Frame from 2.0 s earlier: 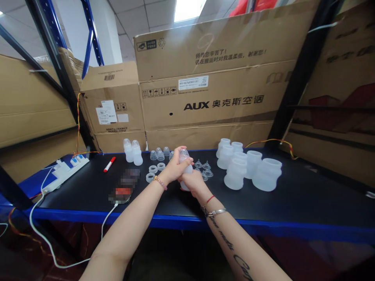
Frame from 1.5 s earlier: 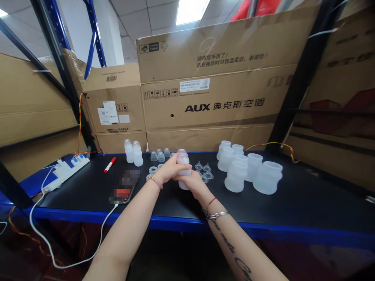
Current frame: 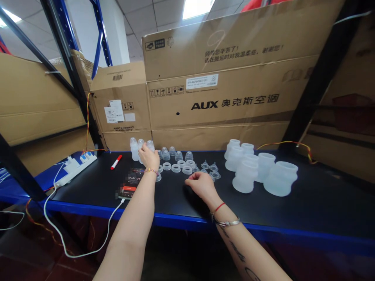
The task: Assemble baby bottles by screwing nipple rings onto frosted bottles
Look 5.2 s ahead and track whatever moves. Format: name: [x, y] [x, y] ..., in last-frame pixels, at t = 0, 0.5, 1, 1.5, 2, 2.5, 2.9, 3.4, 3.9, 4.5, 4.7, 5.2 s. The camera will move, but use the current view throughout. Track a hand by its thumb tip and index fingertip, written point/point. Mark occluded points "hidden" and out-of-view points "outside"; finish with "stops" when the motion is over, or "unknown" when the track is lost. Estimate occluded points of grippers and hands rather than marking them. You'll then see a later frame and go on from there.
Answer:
translucent screw ring: [187, 169] [187, 169] [187, 169] [188, 170] [188, 170] [189, 171] [198, 176] [200, 174] [200, 174] [201, 173] [202, 174] [194, 170]
clear silicone nipple: hidden hidden hidden hidden hidden hidden [201, 177] [202, 175] [201, 174] [202, 173] [202, 174] [195, 169]
left hand: [156, 151]/[145, 143] [154, 154]/[141, 144] [159, 151]/[148, 141] [211, 177]/[210, 170] [198, 168]/[198, 168] [190, 174]/[190, 173] [201, 177]/[196, 179] [201, 167]/[195, 172] [198, 171]/[199, 158] [204, 171]/[203, 170] [202, 173]/[203, 172] [194, 168]/[195, 168]
right hand: [188, 183]/[189, 183] [188, 184]/[189, 184] [192, 186]/[193, 186] [203, 189]/[204, 194] [202, 188]/[202, 190] [197, 185]/[197, 182] [192, 182]/[198, 177] [192, 176]/[196, 182] [191, 173]/[199, 180] [194, 173]/[199, 179] [197, 175]/[199, 178] [188, 172]/[191, 174]

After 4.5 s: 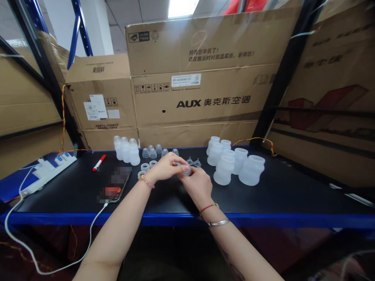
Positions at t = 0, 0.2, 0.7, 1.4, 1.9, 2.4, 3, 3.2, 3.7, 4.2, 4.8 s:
translucent screw ring: [186, 169] [186, 170] [179, 166] [180, 167] [181, 167] [180, 163] [182, 165] [182, 164] [181, 166] [182, 165] [176, 163]
clear silicone nipple: [186, 169] [187, 170] [180, 166] [181, 167] [182, 167] [180, 163] [183, 165] [182, 163] [182, 165] [183, 165] [176, 162]
left hand: [188, 167]/[187, 167] [186, 169]/[188, 168] [179, 165]/[180, 164] [178, 168]/[183, 168] [179, 165]/[182, 166] [177, 163]/[179, 160] [180, 168]/[183, 164] [181, 166]/[184, 162] [179, 163]/[182, 163] [179, 166]/[179, 163] [179, 167]/[181, 164]
right hand: [179, 169]/[184, 175] [182, 171]/[184, 174] [174, 169]/[177, 171] [180, 170]/[180, 173] [182, 167]/[181, 173] [176, 165]/[178, 171] [182, 168]/[181, 170] [183, 168]/[182, 169] [182, 167]/[183, 168] [183, 168]/[181, 170] [179, 163]/[180, 169]

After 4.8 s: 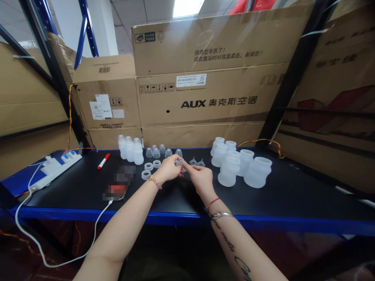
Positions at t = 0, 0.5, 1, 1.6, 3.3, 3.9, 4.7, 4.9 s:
left hand: [183, 167]/[185, 164] [181, 166]/[184, 162] [182, 170]/[185, 163] [184, 167]/[186, 163] [179, 159]/[180, 160] stops

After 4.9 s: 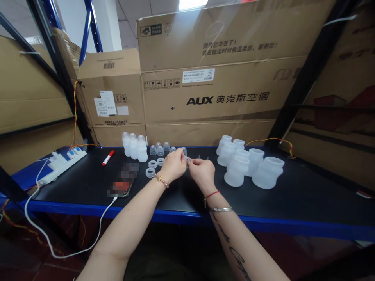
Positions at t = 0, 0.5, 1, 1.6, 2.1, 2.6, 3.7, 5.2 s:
frosted bottle body: [237, 169] [237, 169] [237, 169] [237, 169] [237, 169] [237, 169] [200, 166] [186, 171]
translucent screw ring: [187, 159] [187, 159] [186, 158] [185, 159] [178, 153] [178, 153] [181, 150] [187, 157]
clear silicone nipple: [187, 159] [187, 158] [186, 157] [185, 158] [179, 152] [178, 152] [182, 148] [187, 154]
left hand: [184, 159]/[184, 160] [183, 159]/[186, 157] [184, 159]/[186, 156] [185, 159]/[185, 160] [179, 150]/[177, 152] [179, 151]/[178, 152] [182, 143]/[177, 146] [195, 162]/[194, 152]
right hand: [188, 162]/[187, 164] [189, 160]/[190, 160] [188, 160]/[190, 161] [187, 160]/[188, 162] [198, 156]/[201, 162] [223, 161]/[253, 160] [190, 160]/[198, 155] [179, 169]/[180, 166]

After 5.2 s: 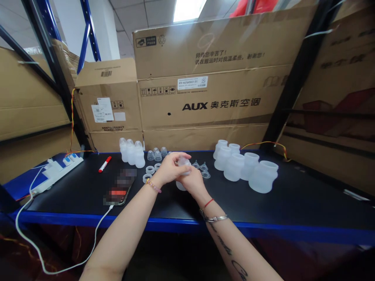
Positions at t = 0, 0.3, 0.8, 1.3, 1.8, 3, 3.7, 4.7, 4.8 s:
frosted bottle body: [183, 176] [183, 177] [182, 176] [182, 177] [181, 176] [181, 177] [180, 179] [175, 181] [176, 181]
translucent screw ring: [183, 162] [184, 162] [182, 163] [182, 163] [181, 163] [181, 164] [181, 164] [177, 167] [178, 168]
left hand: [191, 168]/[190, 157] [192, 169]/[191, 157] [192, 165]/[187, 149] [189, 166]/[181, 147] [192, 169]/[188, 156] [190, 171]/[188, 157] [191, 172]/[189, 158] [189, 164]/[189, 152] [186, 158]/[189, 155]
right hand: [175, 175]/[177, 171] [175, 174]/[175, 171] [174, 175]/[173, 168] [174, 178]/[175, 172] [173, 176]/[173, 169] [173, 179]/[172, 169] [172, 179]/[171, 168] [170, 185]/[169, 177] [170, 184]/[170, 179]

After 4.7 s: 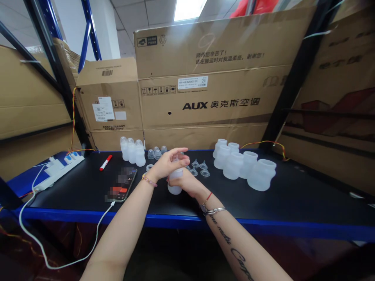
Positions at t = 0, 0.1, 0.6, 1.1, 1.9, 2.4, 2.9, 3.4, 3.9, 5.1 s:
frosted bottle body: [176, 179] [177, 179] [177, 174] [179, 177] [181, 180] [180, 179] [180, 179] [180, 181] [181, 179] [185, 176]
translucent screw ring: [177, 165] [178, 166] [175, 160] [175, 161] [177, 165] [176, 164] [176, 165] [177, 165] [182, 163] [185, 160]
clear silicone nipple: [177, 159] [177, 158] [175, 155] [174, 157] [176, 161] [175, 159] [175, 160] [176, 160] [181, 157] [185, 152]
clear dome cap: [158, 155] [158, 155] hidden hidden hidden [168, 152] [173, 157] [174, 157] [181, 155] [185, 152]
left hand: [189, 162]/[189, 151] [186, 157]/[189, 153] [181, 154]/[180, 149] [177, 148]/[178, 155] [162, 152]/[161, 149] [167, 143]/[169, 145] [176, 153]/[178, 154] [179, 154]/[180, 154] [184, 153]/[183, 149] [183, 153]/[193, 159]
right hand: [170, 182]/[169, 175] [171, 181]/[171, 177] [169, 179]/[168, 170] [175, 183]/[172, 177] [173, 184]/[174, 179] [172, 185]/[173, 180] [173, 185]/[174, 180] [174, 186]/[174, 178] [172, 182]/[175, 175] [178, 182]/[177, 179]

